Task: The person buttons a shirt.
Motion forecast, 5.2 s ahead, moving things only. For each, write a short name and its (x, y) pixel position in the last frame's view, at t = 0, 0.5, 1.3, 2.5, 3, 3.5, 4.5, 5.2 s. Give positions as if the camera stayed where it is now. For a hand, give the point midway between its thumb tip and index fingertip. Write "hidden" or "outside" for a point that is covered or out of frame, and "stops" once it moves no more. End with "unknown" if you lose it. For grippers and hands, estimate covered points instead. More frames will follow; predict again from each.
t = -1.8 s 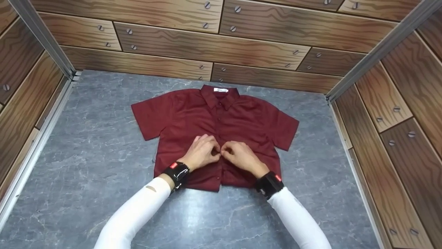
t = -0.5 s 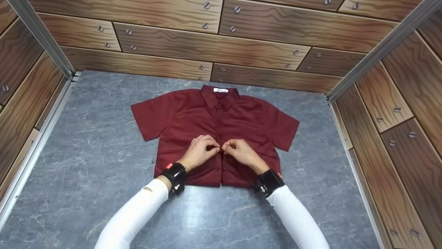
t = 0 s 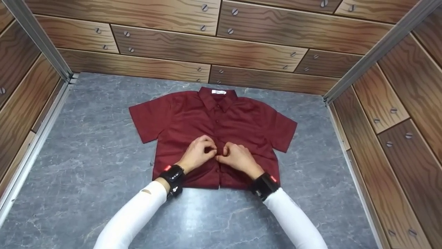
right hand: (228, 159) (233, 157) (229, 152) (227, 155) (228, 156) (229, 156) (233, 149) (226, 132)

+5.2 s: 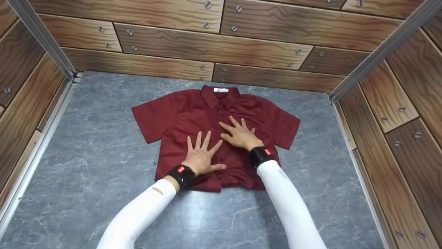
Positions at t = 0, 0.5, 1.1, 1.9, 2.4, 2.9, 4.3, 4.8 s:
dark red short-sleeved shirt: (219, 140) (219, 140) (221, 138) (221, 138) (222, 135) (223, 130) (222, 145) (222, 145)
left hand: (229, 155) (192, 139) (183, 131) (176, 161) (176, 150) (176, 112) (182, 144) (180, 136)
right hand: (229, 131) (264, 141) (270, 139) (284, 164) (290, 146) (286, 117) (277, 148) (280, 141)

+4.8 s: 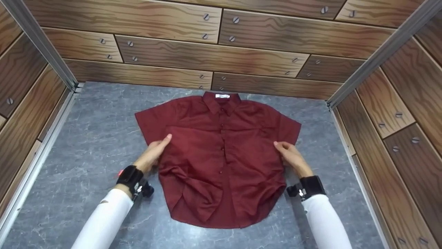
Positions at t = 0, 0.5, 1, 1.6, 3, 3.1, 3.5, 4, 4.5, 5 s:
left hand: (180, 144) (175, 134) (182, 136) (212, 194) (210, 170) (209, 167) (205, 164) (205, 161) (208, 169) (229, 194)
right hand: (279, 148) (282, 137) (274, 138) (237, 176) (235, 181) (236, 179) (226, 181) (211, 191) (221, 182) (241, 167)

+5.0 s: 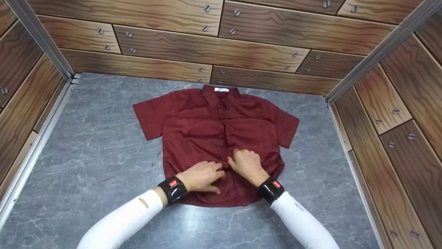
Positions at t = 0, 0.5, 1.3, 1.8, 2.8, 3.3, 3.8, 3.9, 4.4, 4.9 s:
left hand: (227, 188) (225, 193) (219, 155) (222, 152) (220, 153) (221, 149) (225, 145) (225, 145) (224, 144) (224, 149)
right hand: (240, 161) (235, 162) (241, 155) (233, 149) (226, 150) (227, 149) (228, 147) (228, 146) (229, 149) (232, 149)

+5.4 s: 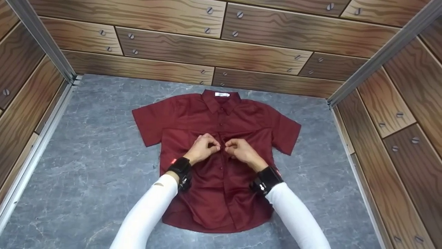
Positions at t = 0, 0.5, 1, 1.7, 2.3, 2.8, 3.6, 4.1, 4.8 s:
right hand: (232, 151) (230, 150) (229, 150) (229, 151) (230, 151) (230, 151) (226, 152) (226, 153) (233, 161)

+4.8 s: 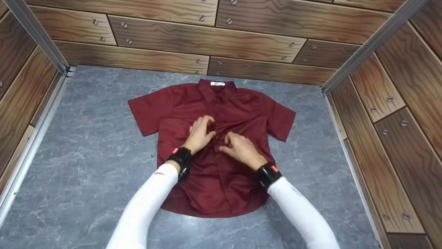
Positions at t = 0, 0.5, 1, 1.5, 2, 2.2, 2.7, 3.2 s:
dark red short-sleeved shirt: (216, 145) (216, 150) (217, 152) (217, 154) (217, 155) (218, 155) (219, 146) (218, 144)
left hand: (223, 134) (224, 156) unknown
right hand: (229, 148) (238, 158) (277, 135) (277, 147) (259, 137) (252, 142) unknown

